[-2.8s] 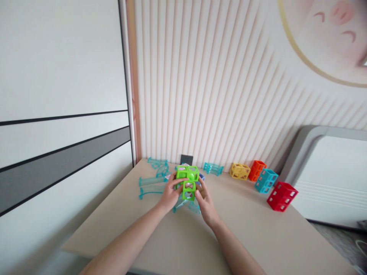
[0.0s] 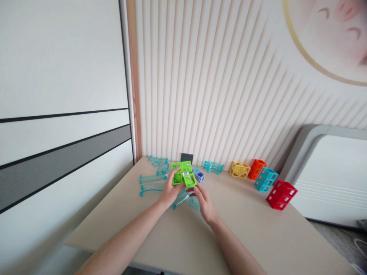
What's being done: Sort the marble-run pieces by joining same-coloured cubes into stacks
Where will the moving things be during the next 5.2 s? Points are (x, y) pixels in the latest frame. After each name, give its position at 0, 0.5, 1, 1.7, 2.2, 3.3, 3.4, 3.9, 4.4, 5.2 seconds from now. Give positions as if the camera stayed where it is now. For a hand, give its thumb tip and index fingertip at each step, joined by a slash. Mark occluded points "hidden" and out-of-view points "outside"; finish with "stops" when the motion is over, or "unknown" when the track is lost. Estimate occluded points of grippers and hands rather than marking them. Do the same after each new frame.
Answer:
green cube block: (183, 174) (183, 174) (187, 178) (189, 177) (191, 181) (194, 185) (194, 186) (194, 186) (195, 181) (193, 183)
left hand: (186, 182)/(180, 168) (185, 181)/(180, 168) (188, 184)/(185, 170) (193, 195)/(187, 171) (195, 197)/(191, 177) (195, 199)/(192, 179) (195, 199)/(192, 180) (194, 200)/(193, 181) (191, 191)/(183, 171) (192, 195)/(185, 173)
right hand: (194, 187)/(189, 179) (189, 189)/(191, 177) (194, 191)/(194, 175) (197, 187)/(200, 176) (198, 187)/(202, 174) (196, 185)/(204, 171) (196, 185)/(204, 171) (195, 186)/(202, 171) (202, 181)/(203, 173) (199, 183)/(202, 172)

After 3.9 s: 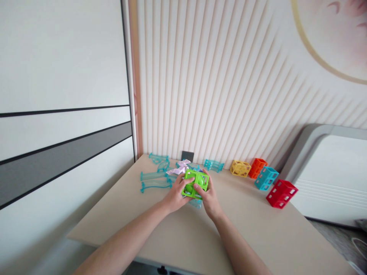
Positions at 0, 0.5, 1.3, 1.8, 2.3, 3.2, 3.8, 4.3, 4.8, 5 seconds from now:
green cube block: (195, 184) (196, 179) (194, 181) (195, 186) (194, 188) (189, 178) (194, 179) (219, 178) (243, 177) (245, 177)
left hand: (195, 197)/(194, 179) (192, 189)/(184, 168) (193, 192)/(186, 170) (194, 200)/(188, 173) (193, 201)/(192, 177) (191, 188)/(182, 168) (187, 192)/(192, 174) (191, 193)/(195, 176) (189, 190)/(196, 182) (189, 190)/(196, 183)
right hand: (196, 183)/(203, 169) (204, 179)/(204, 171) (200, 181)/(203, 170) (198, 184)/(203, 171) (196, 187)/(201, 174) (190, 187)/(197, 173) (189, 188)/(203, 170) unknown

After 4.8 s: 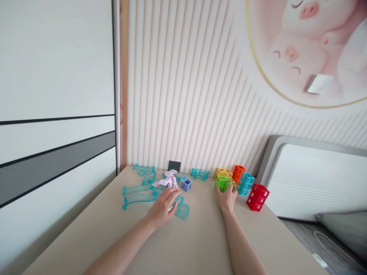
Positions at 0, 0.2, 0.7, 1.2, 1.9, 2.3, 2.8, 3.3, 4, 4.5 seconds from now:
blue-violet cube: (186, 185) (186, 185) (186, 185) (186, 185) (186, 185) (186, 185) (187, 186) (194, 193) stops
curved clear teal tube: (179, 178) (179, 178) (179, 178) (179, 178) (179, 178) (179, 178) (180, 179) (186, 181) stops
left hand: (175, 201)/(182, 192) (175, 201)/(182, 193) (174, 201)/(180, 194) (170, 197)/(176, 191) (164, 196)/(169, 192) (164, 197)/(168, 196) stops
right hand: (218, 185)/(229, 179) (221, 185)/(233, 180) (224, 190)/(229, 180) (214, 188)/(216, 175) (177, 204)/(175, 199) (186, 197)/(184, 191) (187, 195)/(185, 183) (192, 193)/(192, 190) (194, 194)/(190, 188) (198, 188)/(194, 185)

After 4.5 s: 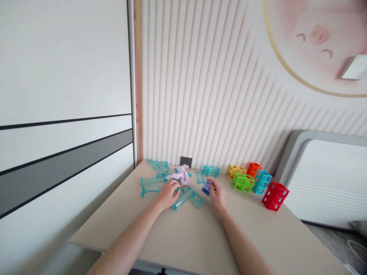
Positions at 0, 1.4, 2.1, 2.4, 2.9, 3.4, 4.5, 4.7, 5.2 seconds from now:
blue-violet cube: (206, 188) (191, 198) (209, 185) (203, 185) (186, 196) (183, 195) (214, 189) (251, 197) (278, 220)
curved clear teal tube: (200, 177) (193, 182) (186, 182) (189, 185) stops
left hand: (179, 190)/(182, 189) (186, 202)/(190, 185) (178, 185)/(180, 180) (181, 187)/(183, 181) (182, 195)/(191, 185) (181, 194)/(187, 181) (185, 193)/(190, 185) (185, 193)/(189, 193) (185, 195)/(189, 196)
right hand: (210, 183)/(206, 180) (195, 197)/(186, 191) (213, 181)/(209, 178) (208, 183)/(204, 179) (192, 196)/(186, 190) (186, 203)/(183, 193) (214, 192)/(215, 192) (248, 199)/(251, 199) (275, 219)/(277, 219)

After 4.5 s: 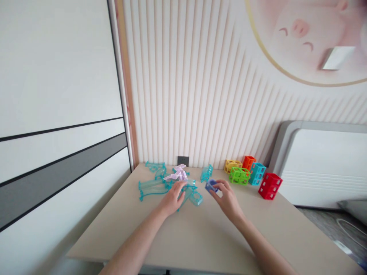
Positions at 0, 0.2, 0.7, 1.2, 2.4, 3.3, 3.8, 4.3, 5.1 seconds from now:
blue-violet cube: (212, 186) (248, 190) (273, 209) (282, 211) stops
left hand: (183, 193)/(188, 185) (184, 193)/(188, 193) (184, 194)/(188, 195) (184, 194)/(188, 193) (183, 193)/(187, 194) (201, 179)/(206, 169) stops
right hand: (212, 189)/(212, 188) (245, 192)/(248, 192) (271, 208)/(273, 208) (281, 210)/(291, 203) (202, 178)/(204, 169) (208, 179)/(205, 170) (209, 181)/(203, 171) (212, 179)/(215, 170) (212, 179)/(212, 172)

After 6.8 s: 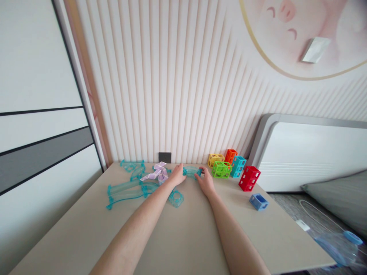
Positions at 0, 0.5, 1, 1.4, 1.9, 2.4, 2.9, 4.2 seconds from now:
short clear teal tube: (193, 171) (193, 173) (193, 172) (192, 167) (191, 164) stops
left hand: (185, 176)/(185, 166) (188, 174)/(185, 165) (188, 172)/(184, 160) (168, 189)/(173, 178) (150, 189)/(155, 180) (147, 187)/(152, 178) (149, 192)/(153, 186) (152, 192)/(154, 191)
right hand: (196, 174)/(199, 168) (195, 178)/(202, 166) (196, 177)/(201, 167) (196, 172)/(201, 165) (196, 168)/(201, 162) (196, 167)/(201, 160) (177, 188)/(176, 180) (175, 193)/(179, 175)

